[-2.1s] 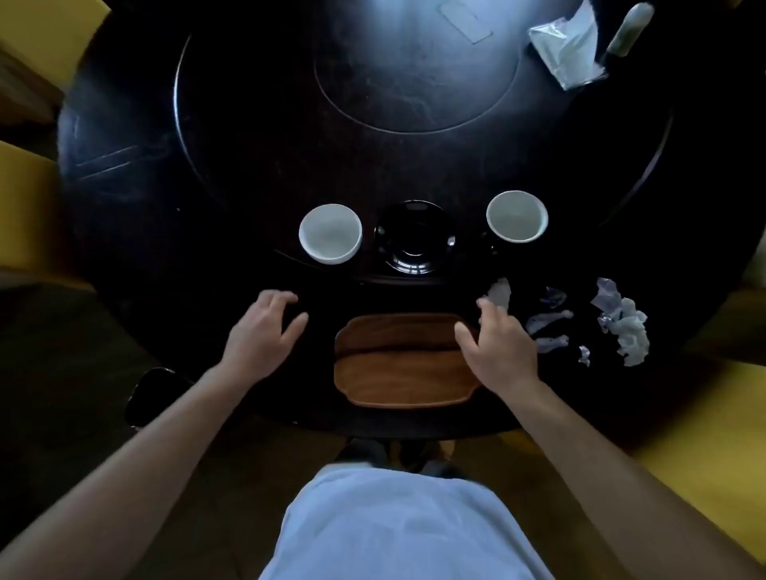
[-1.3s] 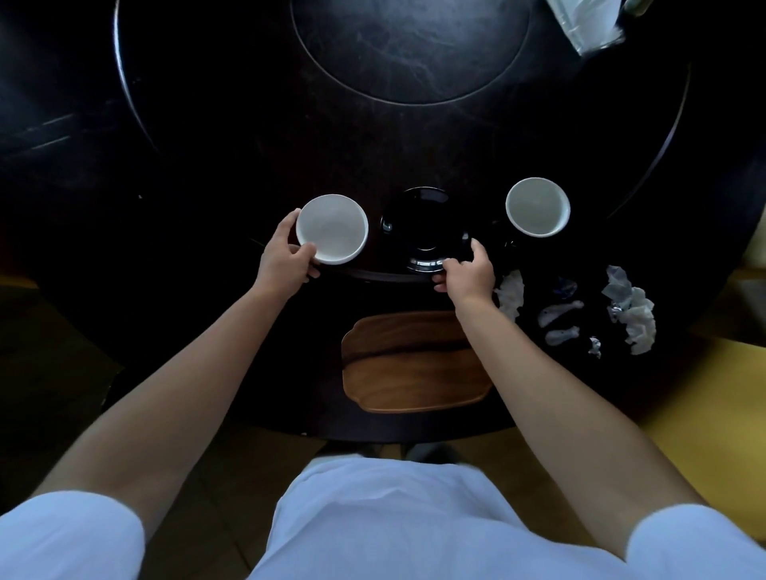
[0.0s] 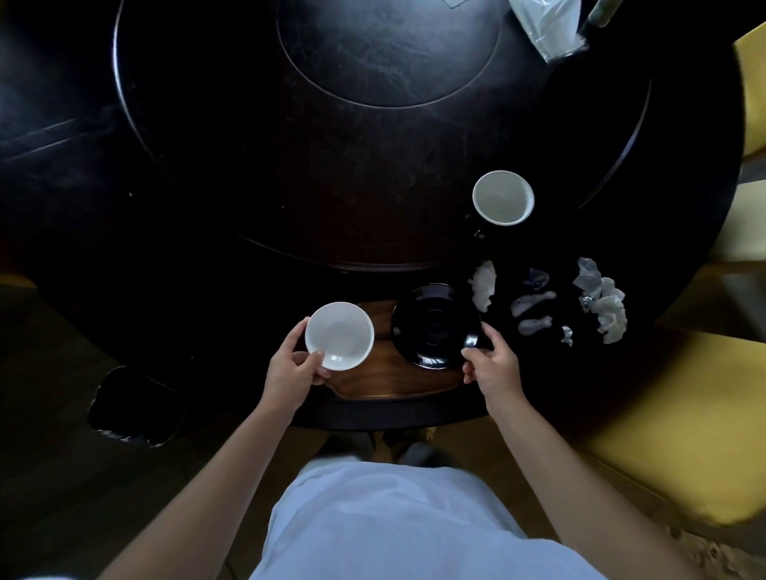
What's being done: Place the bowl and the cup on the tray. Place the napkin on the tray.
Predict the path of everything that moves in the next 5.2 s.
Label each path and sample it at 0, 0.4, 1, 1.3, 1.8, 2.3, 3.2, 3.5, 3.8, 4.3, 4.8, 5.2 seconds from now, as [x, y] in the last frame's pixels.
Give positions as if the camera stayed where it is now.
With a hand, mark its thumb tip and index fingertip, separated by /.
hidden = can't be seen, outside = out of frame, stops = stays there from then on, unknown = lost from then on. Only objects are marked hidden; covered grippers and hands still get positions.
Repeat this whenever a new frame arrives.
cup with white interior: [503, 200] [503, 200] [503, 200] [503, 200] [501, 198] [483, 235] [441, 315] stops
left hand: [320, 352]/[304, 319] [324, 351]/[305, 319] [304, 294]/[298, 280] [377, 216]/[375, 189] [382, 213]/[376, 185] [381, 212]/[376, 184] [381, 212]/[377, 185] [382, 213]/[377, 185] [386, 214]/[380, 186] [483, 274]/[511, 254] [498, 291]/[505, 283] [490, 285]/[488, 278]
right hand: [464, 353]/[479, 323] [465, 353]/[482, 326] [488, 314]/[496, 301] [485, 239]/[483, 240] [487, 226]/[473, 234] [475, 276]/[460, 281] [453, 354]/[441, 360] [449, 359]/[439, 364] [449, 358]/[442, 366] [618, 326]/[642, 304] [607, 318]/[619, 299] [605, 321]/[616, 313]

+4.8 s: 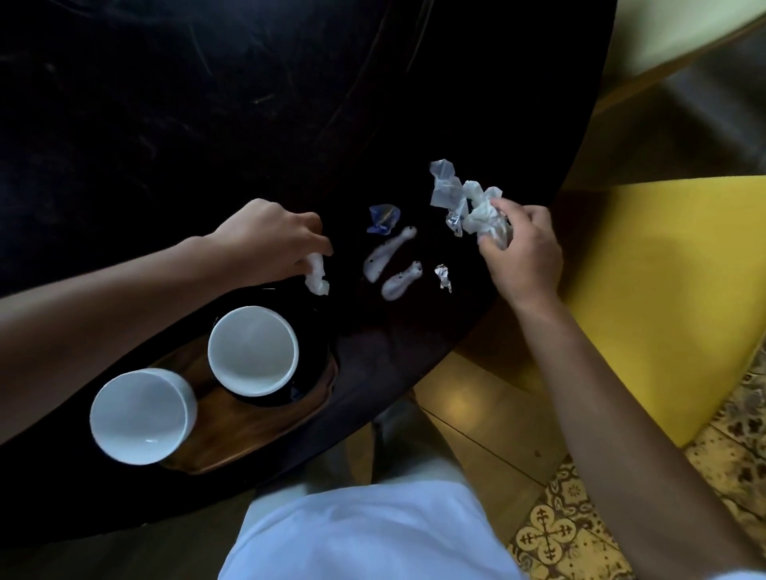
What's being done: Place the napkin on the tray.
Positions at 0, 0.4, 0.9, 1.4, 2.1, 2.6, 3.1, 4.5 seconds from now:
small crumpled white napkin: [316, 271] [320, 272] [382, 207] [396, 221] [366, 185] [329, 159] [290, 176] [139, 512]
large crumpled white napkin: [486, 215] [486, 220] [517, 195] [448, 181] [472, 205] [450, 226] [463, 262] [370, 400]
blue candy wrapper: [383, 219] [383, 219] [383, 219] hidden hidden [348, 173] [313, 187] [160, 504]
small foil scrap: [443, 277] [443, 277] [443, 277] [443, 277] [443, 277] [443, 277] [454, 288] hidden
left hand: [325, 268]/[340, 247] [315, 262]/[314, 249] [376, 206]/[384, 174] [392, 225]/[399, 201] [368, 199]/[362, 175] [337, 179]/[317, 176] [299, 194]/[271, 197] [162, 514]/[158, 522]
right hand: [487, 235]/[496, 201] [488, 237]/[501, 219] [515, 208]/[529, 196] [456, 195]/[463, 183] [478, 216]/[488, 174] [459, 232]/[458, 219] [471, 271]/[477, 246] [379, 404]/[378, 386]

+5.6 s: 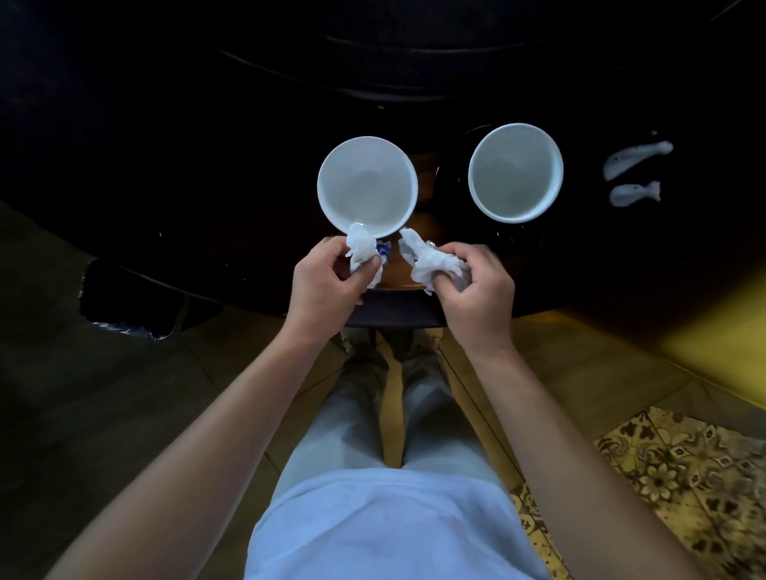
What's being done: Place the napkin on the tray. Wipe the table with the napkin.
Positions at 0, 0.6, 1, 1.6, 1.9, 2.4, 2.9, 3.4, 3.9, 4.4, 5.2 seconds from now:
small crumpled white napkin: [363, 250] [383, 255] [380, 257] [375, 257] [375, 250] [469, 228] [720, 181] [714, 137] [687, 88] [664, 152] [631, 186]
large crumpled white napkin: [432, 261] [428, 260] [431, 266] [425, 246] [432, 261] stops
blue candy wrapper: [383, 250] [403, 256] [401, 256] [381, 256] stops
left hand: [376, 258]/[366, 247] [391, 268]/[372, 248] [369, 275]/[356, 247] [355, 273]/[350, 249] [357, 268]/[352, 243] [461, 256]/[466, 228] [602, 51]/[610, 23] [614, 5]/outside stops
right hand: [437, 268]/[443, 253] [426, 272]/[446, 245] [439, 274]/[452, 255] [445, 266]/[451, 248] [458, 270]/[478, 244] [469, 267]/[492, 222] [718, 209]/[740, 191] [715, 157]/[715, 150] [706, 94]/[696, 82] [663, 167]/[668, 170] [644, 199]/[640, 190]

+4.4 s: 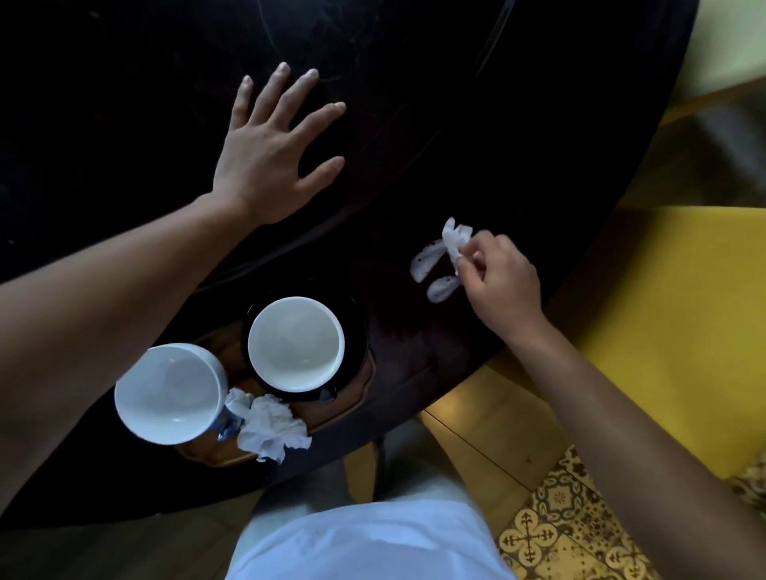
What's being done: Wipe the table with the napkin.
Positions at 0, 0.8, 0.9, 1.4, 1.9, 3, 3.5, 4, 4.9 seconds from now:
small crumpled white napkin: [457, 242] [440, 281] [446, 280] [405, 271] [438, 211] [467, 224] [445, 284] [488, 198] [530, 146]
right hand: [460, 258]/[469, 255] [453, 292]/[451, 281] [463, 287]/[461, 277] [417, 283]/[412, 274] [450, 216]/[443, 199] [482, 237]/[482, 221] [467, 294]/[464, 281] [499, 198]/[499, 183] [544, 154]/[546, 144]

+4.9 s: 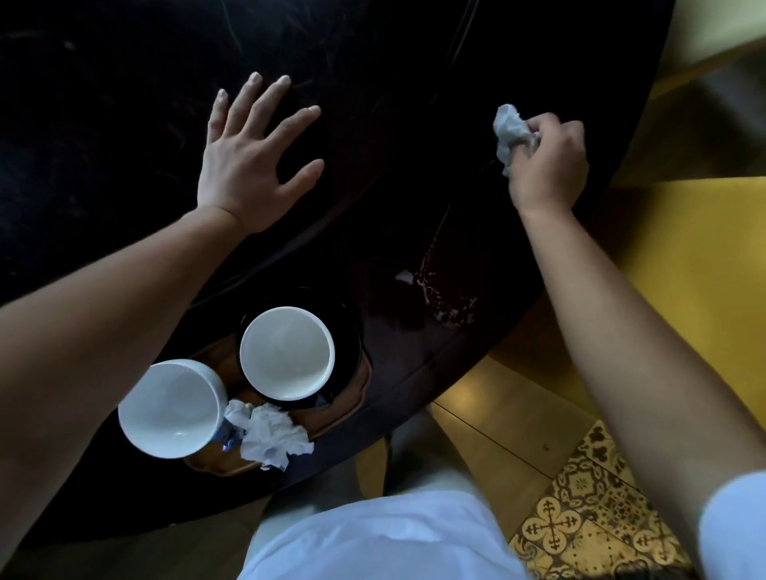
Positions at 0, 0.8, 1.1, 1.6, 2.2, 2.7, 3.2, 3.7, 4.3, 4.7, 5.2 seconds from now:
small crumpled white napkin: [512, 134] [462, 182] [423, 272] [476, 289] [486, 293] [431, 234] [410, 294] [441, 249] [420, 343] [481, 245] [472, 248]
right hand: [526, 141]/[528, 130] [479, 196]/[474, 172] [445, 278]/[434, 262] [482, 305]/[489, 293] [489, 303]/[498, 290] [451, 234]/[440, 220] [417, 299]/[417, 296] [448, 250]/[451, 229] [431, 348]/[426, 332] [488, 242]/[490, 219] [482, 245]/[486, 226]

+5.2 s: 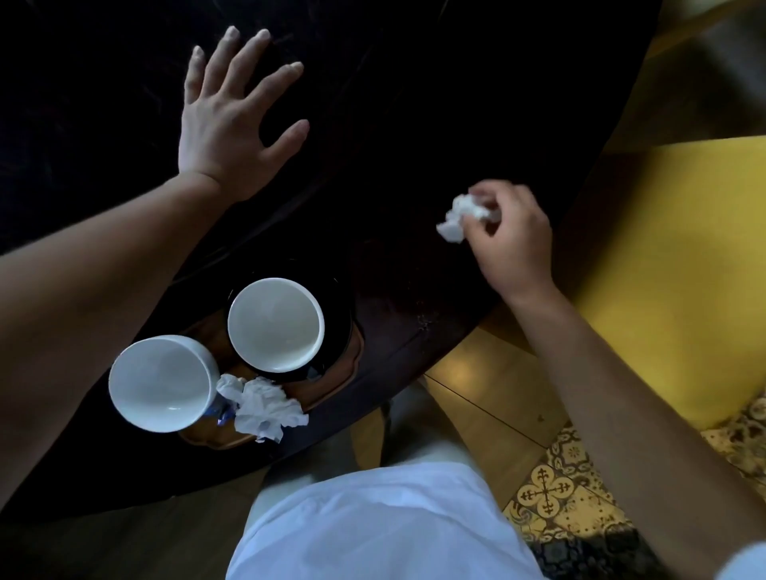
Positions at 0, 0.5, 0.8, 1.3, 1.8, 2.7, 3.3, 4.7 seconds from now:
small crumpled white napkin: [463, 216] [411, 300] [402, 251] [403, 332] [387, 314] [442, 303] [464, 293] [459, 309]
right hand: [472, 213]/[477, 193] [413, 299]/[410, 282] [405, 252]/[405, 236] [403, 364]/[397, 355] [398, 330]/[382, 310] [441, 311]/[447, 291] [463, 298]/[471, 284] [457, 312]/[465, 298]

